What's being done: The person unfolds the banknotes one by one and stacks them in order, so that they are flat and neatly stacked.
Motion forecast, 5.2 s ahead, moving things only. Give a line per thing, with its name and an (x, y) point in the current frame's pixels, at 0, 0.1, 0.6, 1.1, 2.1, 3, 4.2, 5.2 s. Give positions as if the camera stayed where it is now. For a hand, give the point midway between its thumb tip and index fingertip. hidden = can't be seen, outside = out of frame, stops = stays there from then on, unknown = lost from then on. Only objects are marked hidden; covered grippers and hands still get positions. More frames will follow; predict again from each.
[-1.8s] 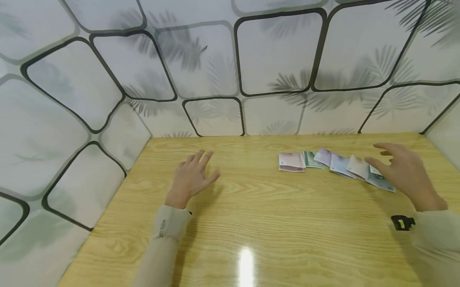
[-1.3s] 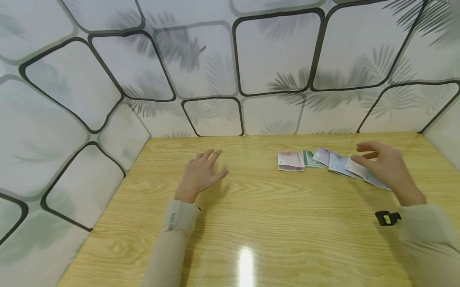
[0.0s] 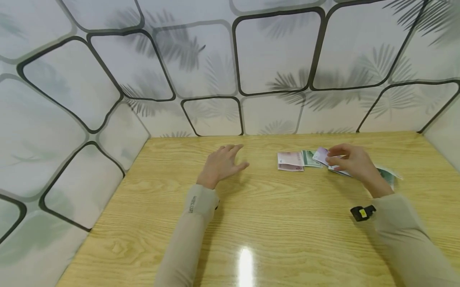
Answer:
left hand: (246, 154) (248, 153) (261, 153) (270, 153) (284, 158) (274, 145) (263, 147) (262, 156)
right hand: (326, 155) (324, 155) (315, 158) (306, 160) (303, 160) (302, 160) (307, 152) (304, 155)

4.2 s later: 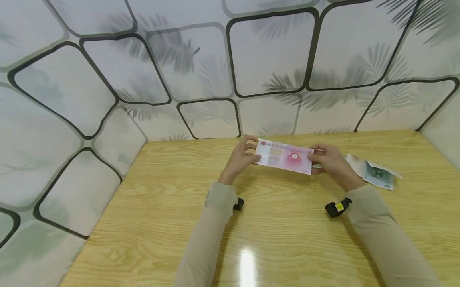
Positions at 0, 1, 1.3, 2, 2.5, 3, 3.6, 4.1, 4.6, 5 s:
pink 100 banknote: (284, 157) (282, 158) (280, 162) (278, 172) (276, 179) (274, 188) (270, 192) stops
left hand: (260, 149) (260, 158) (258, 161) (256, 171) (253, 177) (251, 183) (247, 187) (246, 176) (262, 168) (272, 166)
right hand: (305, 153) (302, 157) (302, 161) (300, 170) (298, 179) (295, 187) (292, 190) (301, 184) (324, 170) (342, 165)

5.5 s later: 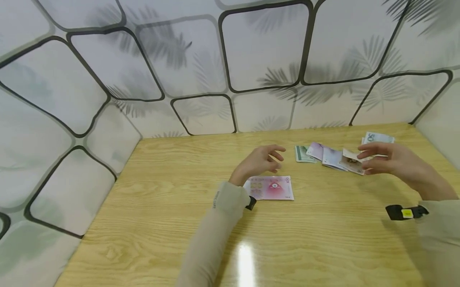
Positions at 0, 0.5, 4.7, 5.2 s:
teal 50 banknote: (379, 140) (379, 140) (379, 143) (377, 156)
left hand: (282, 158) (299, 157) (354, 136) (347, 139)
right hand: (361, 156) (377, 156) (387, 145) (388, 152)

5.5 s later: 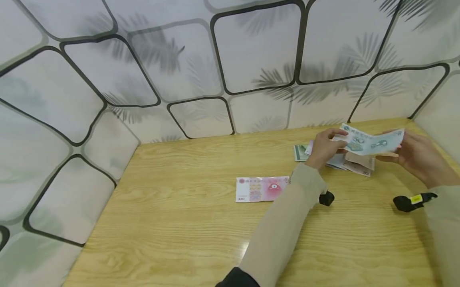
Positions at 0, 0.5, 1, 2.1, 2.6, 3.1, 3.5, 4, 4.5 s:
teal 50 banknote: (370, 143) (363, 143) (361, 145) (353, 147) (347, 148) (334, 151) (323, 151) (314, 154) (304, 157)
left hand: (347, 138) (340, 137) (335, 138) (325, 143) (318, 144) (306, 146) (297, 148) (288, 152) (278, 157)

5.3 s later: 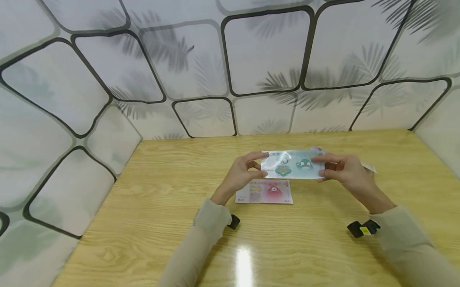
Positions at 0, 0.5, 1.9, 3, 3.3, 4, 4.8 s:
teal 50 banknote: (293, 165) (287, 166) (270, 178) (266, 191) stops
left hand: (268, 165) (262, 165) (246, 177) (244, 186) (243, 186) (236, 183) (257, 166)
right hand: (314, 167) (309, 168) (291, 177) (288, 183) (288, 183) (304, 178) (342, 161)

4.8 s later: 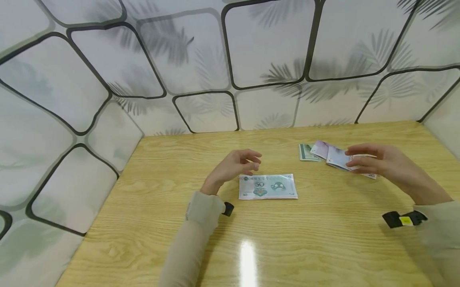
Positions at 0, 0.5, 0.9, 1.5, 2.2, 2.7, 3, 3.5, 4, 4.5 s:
light brown banknote: (369, 175) (369, 175) (369, 175) (369, 175) (369, 175) (369, 175) (369, 175) (369, 175) (367, 163) (370, 162)
left hand: (260, 161) (273, 158) (284, 156) (302, 155) (321, 155) (335, 153) (342, 152) (355, 152) (357, 156) (354, 145)
right hand: (349, 155) (368, 152) (383, 150) (396, 153) (394, 158) (388, 161) (387, 160) (381, 159) (381, 158) (376, 158)

